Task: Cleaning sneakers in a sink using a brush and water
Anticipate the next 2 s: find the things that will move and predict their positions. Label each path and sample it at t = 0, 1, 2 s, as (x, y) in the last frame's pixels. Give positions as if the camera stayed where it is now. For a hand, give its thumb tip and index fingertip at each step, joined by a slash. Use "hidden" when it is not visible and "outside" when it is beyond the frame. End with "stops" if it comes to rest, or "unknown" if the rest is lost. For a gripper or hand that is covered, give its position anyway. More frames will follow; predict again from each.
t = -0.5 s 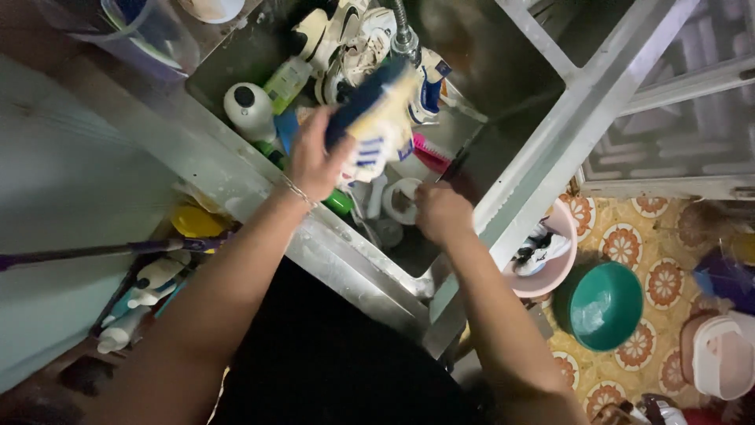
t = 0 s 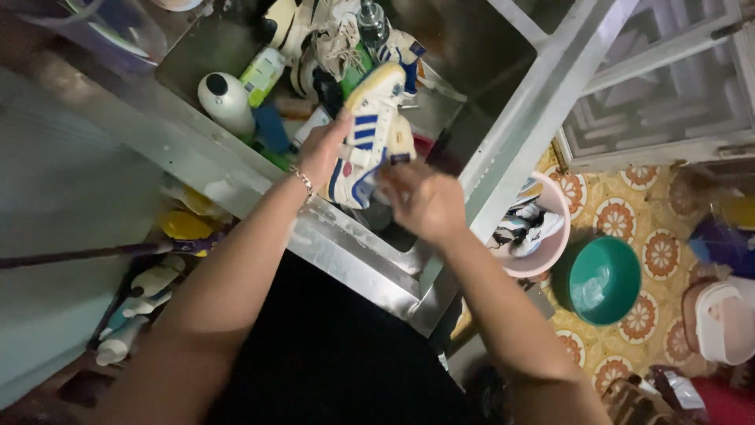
white sneaker with blue stripes: (369, 137) (379, 146) (384, 152)
small orange-handled brush: (387, 183) (395, 194) (392, 217)
left hand: (359, 115)/(368, 137) (372, 121)/(379, 147) (367, 128)/(371, 160)
right hand: (382, 187)/(386, 181) (388, 196)/(394, 197) (377, 217)/(377, 222)

